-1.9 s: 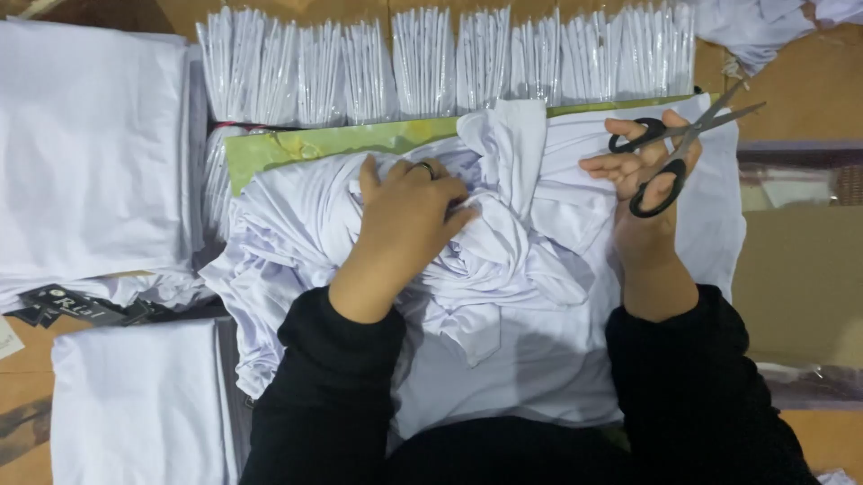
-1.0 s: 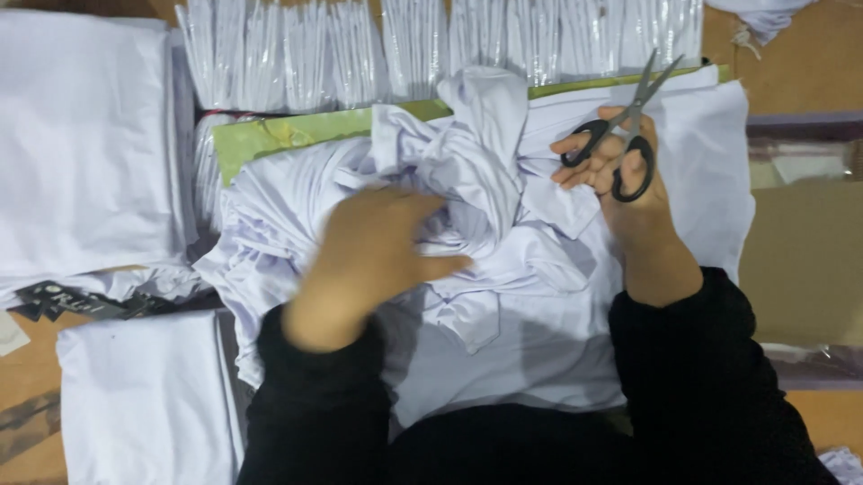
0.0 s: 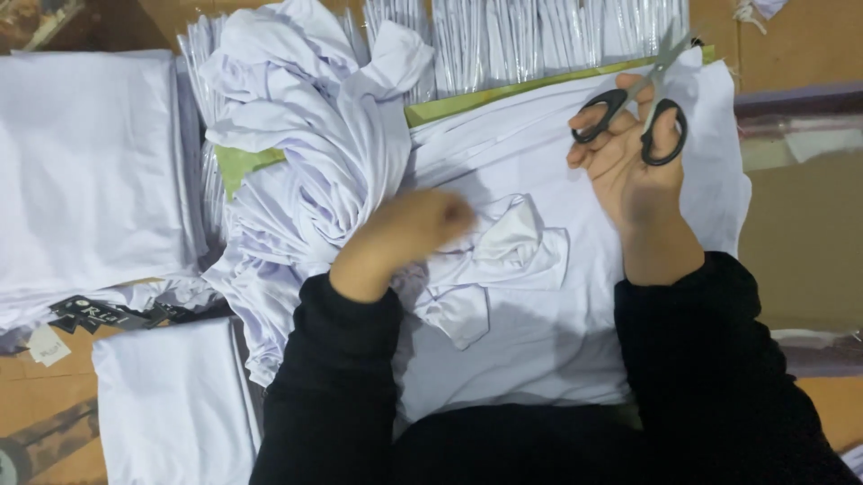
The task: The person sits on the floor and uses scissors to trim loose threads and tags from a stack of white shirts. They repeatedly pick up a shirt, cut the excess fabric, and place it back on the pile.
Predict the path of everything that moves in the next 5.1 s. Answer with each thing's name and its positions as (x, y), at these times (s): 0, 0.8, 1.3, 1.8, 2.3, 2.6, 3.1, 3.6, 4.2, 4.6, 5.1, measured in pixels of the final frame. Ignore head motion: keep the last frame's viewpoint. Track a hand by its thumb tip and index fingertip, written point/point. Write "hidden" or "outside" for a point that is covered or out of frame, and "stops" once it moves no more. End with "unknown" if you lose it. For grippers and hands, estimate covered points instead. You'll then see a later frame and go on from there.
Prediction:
black-handled scissors: (646, 98) (638, 114) (639, 114) (624, 114) (615, 118) (619, 129) (624, 118) (634, 123) (735, 92) (559, 152) (731, 73)
stack of white long-sleeved shirts: (479, 245) (494, 258) (496, 272) (489, 262) (492, 253) (495, 264) (483, 255) (477, 242) stops
left hand: (468, 218)/(457, 241) (427, 363)/(488, 270) (198, 75)/(102, 14) (211, 17)/outside (263, 84)/outside (263, 76)/(151, 21) (217, 28)/(96, 9) (289, 62)/outside (466, 145)/(446, 84) (434, 167)/(446, 125) (231, 391)/(171, 375)
right hand: (672, 111)/(620, 84) (664, 123)/(616, 94) (664, 124)/(611, 96) (648, 127)/(598, 98) (641, 127)/(594, 96) (641, 139)/(595, 109) (647, 129)/(598, 100) (677, 124)/(607, 106) (640, 93)/(635, 83) (578, 164)/(527, 130) (668, 93)/(730, 56)

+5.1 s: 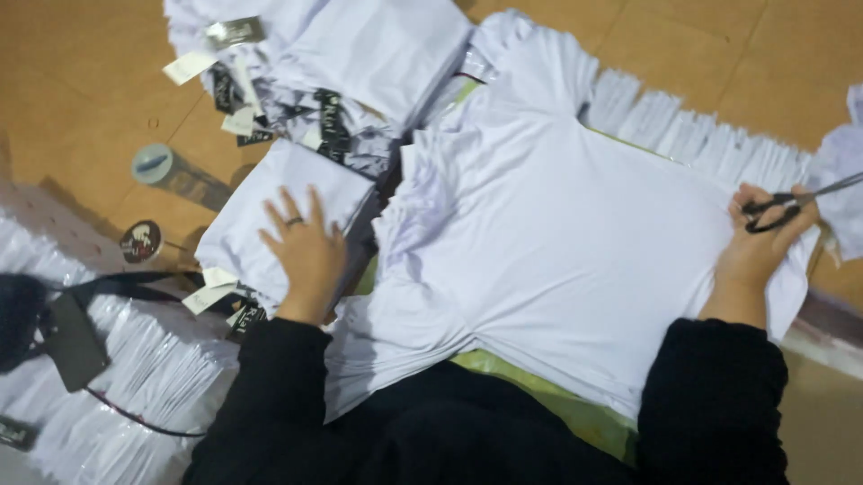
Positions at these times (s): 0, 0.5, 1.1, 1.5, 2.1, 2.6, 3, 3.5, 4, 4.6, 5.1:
black-handled scissors: (790, 203) (630, 289) (635, 299) (631, 301) (632, 302) (694, 307) (685, 304) (677, 307) (742, 183) (622, 213) (747, 205)
stack of white long-sleeved shirts: (560, 242) (560, 242) (546, 247) (543, 240) (541, 270) (539, 247) (536, 252) (525, 260) (528, 255) (523, 261) (523, 259)
left hand: (336, 229)/(312, 188) (377, 243)/(340, 210) (369, 371)/(335, 300) (300, 460)/(303, 407) (282, 421)/(309, 407) (533, 241)/(520, 247) (528, 291)/(558, 203) (577, 193)/(569, 159) (584, 155)/(598, 117) (589, 181)/(604, 132) (592, 248)/(613, 223)
right hand: (743, 203)/(794, 190) (623, 297)/(631, 282) (621, 304)/(632, 291) (619, 310)/(626, 291) (619, 306)/(631, 291) (710, 316)/(693, 291) (700, 316)/(681, 287) (685, 317)/(668, 291) (712, 183)/(742, 171) (596, 228)/(616, 199) (768, 201)/(742, 189)

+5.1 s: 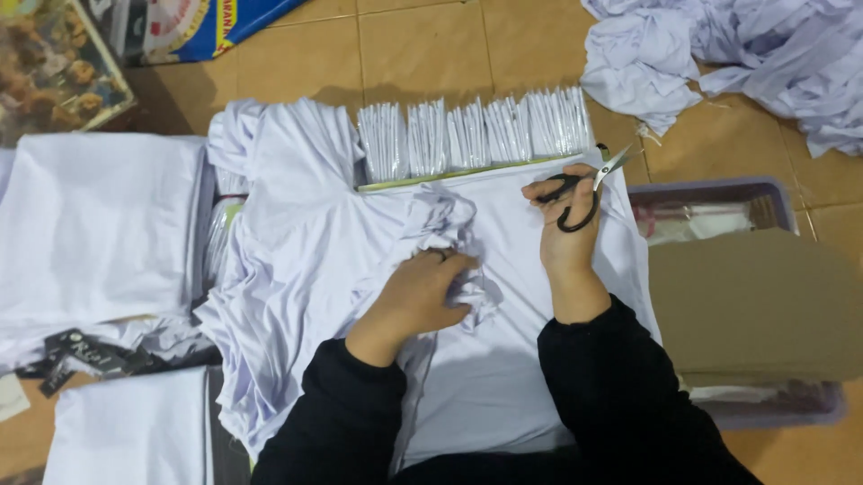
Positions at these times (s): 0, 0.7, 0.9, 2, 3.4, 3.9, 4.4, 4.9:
black-handled scissors: (583, 189) (498, 242) (510, 230) (464, 250) (513, 236) (481, 254) (504, 249) (497, 267)
stack of white long-sleeved shirts: (431, 310) (420, 300) stops
left hand: (463, 310)/(472, 268) (443, 239)/(439, 243) (446, 242)/(442, 257) (414, 226)/(415, 241) (441, 238)/(439, 255) (410, 221)/(415, 237) (453, 264)/(430, 274) (440, 244)/(437, 243)
right hand: (596, 181)/(571, 171) (459, 253)/(476, 229) (465, 239)/(486, 219) (459, 257)/(467, 235) (486, 228)/(507, 215) (455, 256)/(463, 234) (464, 249)/(486, 233) (456, 270)/(478, 249)

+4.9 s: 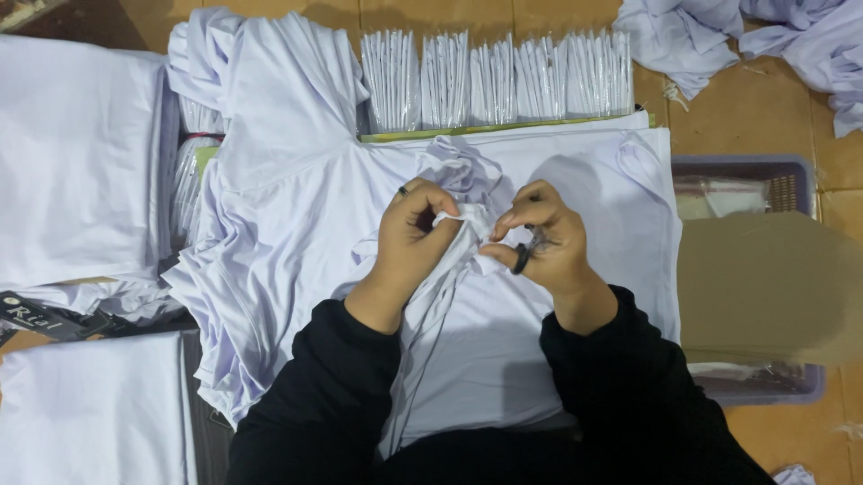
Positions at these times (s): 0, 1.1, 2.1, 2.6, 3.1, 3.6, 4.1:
black-handled scissors: (527, 247) (531, 214) (515, 234) (490, 225) (490, 224) (490, 226) (526, 218)
left hand: (458, 214)/(456, 214) (464, 217)/(466, 230) (431, 187)/(440, 181) (453, 199)/(462, 195) (448, 200)/(463, 194) (444, 198)/(458, 200) (412, 187)/(430, 203)
right hand: (477, 247)/(507, 225) (488, 218)/(513, 206) (480, 241)/(500, 219) (471, 255)/(486, 234) (468, 250)/(483, 230) (469, 253)/(483, 225) (527, 218)/(480, 221)

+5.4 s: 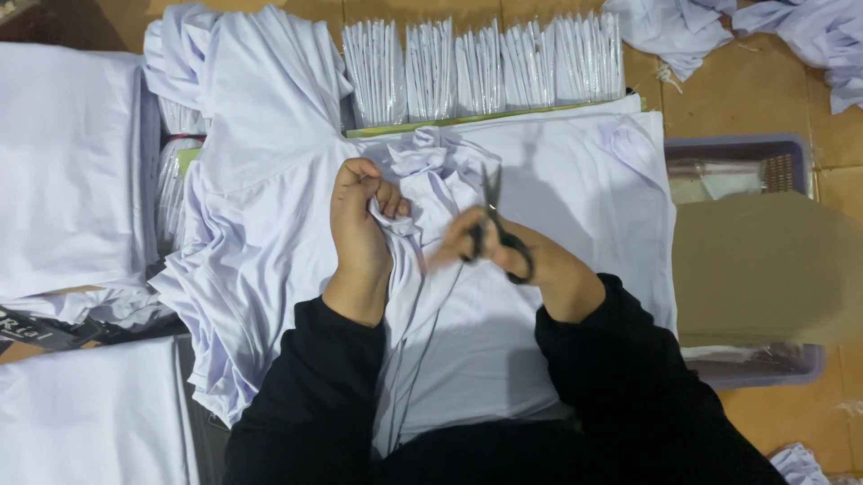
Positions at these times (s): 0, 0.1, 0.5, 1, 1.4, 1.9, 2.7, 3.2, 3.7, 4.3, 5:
black-handled scissors: (492, 229) (519, 188) (486, 223) (503, 202) (508, 202) (530, 181) (512, 210) (514, 215) (502, 230) (549, 181) (525, 179)
left hand: (376, 180)/(372, 174) (377, 180)/(374, 173) (399, 188)/(397, 182) (445, 202)/(458, 173) (450, 204)/(457, 177) (458, 200)/(461, 205) (387, 177)/(362, 149) (422, 213)/(443, 202) (422, 199)/(428, 200) (413, 191)/(403, 151) (371, 193)/(335, 123)
right hand: (496, 248)/(451, 230) (479, 185)/(485, 166) (450, 220)/(465, 200) (468, 199)/(482, 188) (469, 194)/(484, 184) (477, 192)/(501, 185) (488, 216)/(496, 191) (471, 210)/(488, 197) (460, 228)/(480, 213) (508, 182)/(516, 177) (487, 183)/(513, 164)

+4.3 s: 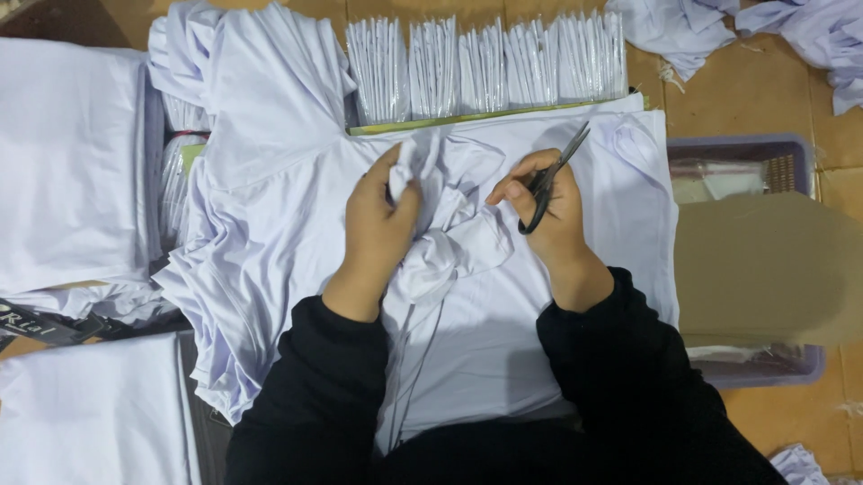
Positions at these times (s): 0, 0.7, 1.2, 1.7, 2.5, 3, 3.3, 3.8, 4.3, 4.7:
black-handled scissors: (549, 179) (525, 178) (597, 186) (505, 198) (529, 187) (535, 186) (528, 188) (518, 207) (520, 204) (525, 191)
left hand: (413, 189)/(404, 149) (372, 191)/(336, 120) (444, 199)/(409, 139) (425, 209)/(422, 214) (456, 225)/(449, 165) (458, 208)/(447, 207) (454, 204)/(456, 202) (469, 225)/(450, 214) (428, 197)/(440, 214) (465, 225)/(456, 212)
right hand: (508, 179)/(516, 175) (487, 181)/(513, 163) (570, 214)/(555, 191) (472, 223)/(482, 199) (486, 193)/(507, 183) (491, 182)/(516, 167) (477, 193)/(503, 174) (475, 213)/(485, 203) (471, 215)/(491, 193) (470, 214)/(494, 196)

